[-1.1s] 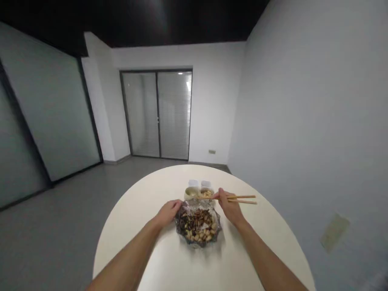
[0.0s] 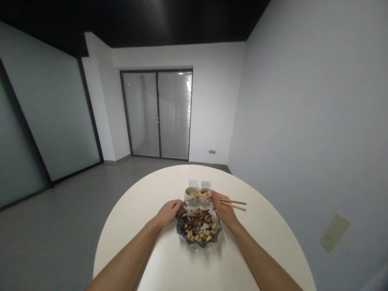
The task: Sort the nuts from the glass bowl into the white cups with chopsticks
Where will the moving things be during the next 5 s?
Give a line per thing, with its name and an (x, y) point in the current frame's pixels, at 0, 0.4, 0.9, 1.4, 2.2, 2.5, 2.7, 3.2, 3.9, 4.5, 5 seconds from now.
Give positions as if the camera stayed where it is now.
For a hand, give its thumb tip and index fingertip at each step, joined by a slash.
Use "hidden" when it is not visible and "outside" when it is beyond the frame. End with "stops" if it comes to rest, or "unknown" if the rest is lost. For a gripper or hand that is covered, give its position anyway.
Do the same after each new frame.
small pale nut: hidden hidden hidden hidden hidden hidden hidden (200, 210) (196, 200) (196, 196) (195, 193)
right hand: (212, 191)/(206, 200) (212, 190)/(205, 200) (214, 190)/(206, 199) (217, 190)/(214, 209) (214, 196)/(216, 213) (214, 195)/(216, 213) (213, 196)/(215, 213) (216, 192)/(214, 208) (217, 189)/(210, 201) (219, 188)/(211, 199) (216, 189)/(207, 199)

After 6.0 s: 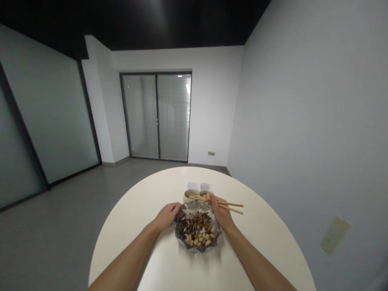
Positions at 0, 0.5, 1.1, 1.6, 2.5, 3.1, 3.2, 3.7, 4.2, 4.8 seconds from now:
pair of wooden chopsticks: (218, 204) (213, 211) (212, 212) (213, 211) (235, 197) (230, 198) (231, 199) (211, 211) stops
tan cashew: hidden hidden hidden (186, 227) (206, 192) (204, 195) hidden hidden hidden hidden
right hand: (211, 193)/(204, 202) (208, 199)/(204, 219) (203, 204)/(200, 222) (206, 201)/(204, 219) (228, 186)/(220, 195) (223, 188)/(216, 197) (223, 188)/(216, 197) (202, 203)/(199, 221) (202, 205)/(199, 222) (205, 202)/(202, 219)

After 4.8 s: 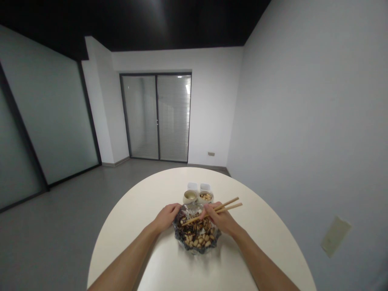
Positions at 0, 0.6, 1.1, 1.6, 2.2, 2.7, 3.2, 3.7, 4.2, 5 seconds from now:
pair of wooden chopsticks: (212, 213) (220, 202) (222, 202) (229, 199) (231, 199) (234, 199) (227, 208) (226, 209) (225, 209) (223, 203)
tan cashew: (184, 223) (190, 211) (198, 210) (199, 201) (204, 196) (205, 197) hidden hidden hidden hidden
right hand: (204, 203)/(201, 221) (215, 191)/(210, 205) (214, 193)/(210, 207) (224, 188)/(216, 200) (225, 188)/(218, 198) (227, 187)/(220, 198) (218, 197)/(220, 218) (215, 198)/(217, 219) (215, 198)/(218, 219) (218, 191)/(211, 204)

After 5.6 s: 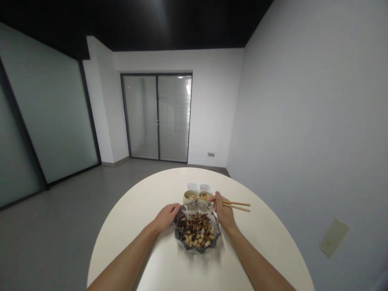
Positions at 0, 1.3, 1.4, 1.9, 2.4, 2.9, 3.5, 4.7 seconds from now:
small pale nut: hidden hidden hidden hidden (196, 234) (194, 215) (193, 199) hidden
right hand: (217, 191)/(208, 201) (212, 198)/(212, 220) (212, 198)/(211, 220) (211, 199)/(211, 220) (212, 198)/(212, 218) (217, 192)/(213, 208) (219, 190)/(211, 202) (216, 192)/(208, 206)

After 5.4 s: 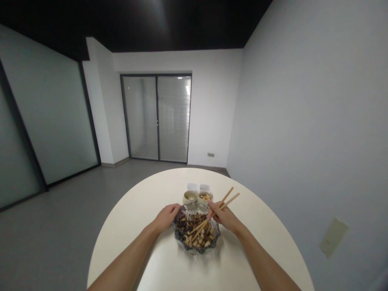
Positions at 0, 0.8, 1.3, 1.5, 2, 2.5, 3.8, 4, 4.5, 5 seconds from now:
pair of wooden chopsticks: (213, 213) (214, 213) (218, 206) stops
small pale nut: hidden (190, 238) (190, 219) (193, 217) (191, 213) (191, 217) (188, 209) (191, 202) (192, 199) hidden
right hand: (209, 200)/(207, 221) (209, 200)/(207, 220) (214, 194)/(209, 211) (215, 193)/(210, 209) (213, 194)/(208, 208) (211, 196)/(207, 211) (212, 195)/(206, 207) stops

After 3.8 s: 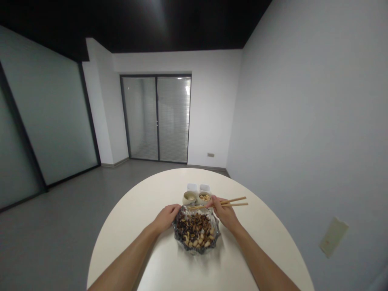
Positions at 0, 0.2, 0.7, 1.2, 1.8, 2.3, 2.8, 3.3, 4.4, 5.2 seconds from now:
pair of wooden chopsticks: (218, 205) (221, 204) (221, 203) (219, 204) (214, 213) (215, 211) (216, 209) (222, 204) (228, 200) (231, 199)
small pale nut: (188, 209) (191, 202) (192, 199) hidden hidden hidden hidden hidden hidden hidden
tan cashew: hidden hidden hidden hidden (188, 237) (188, 230) (189, 224) (195, 212) (199, 203) (205, 194)
right hand: (212, 195)/(206, 207) (214, 194)/(207, 204) (214, 193)/(207, 204) (213, 194)/(206, 205) (208, 199)/(206, 220) unknown

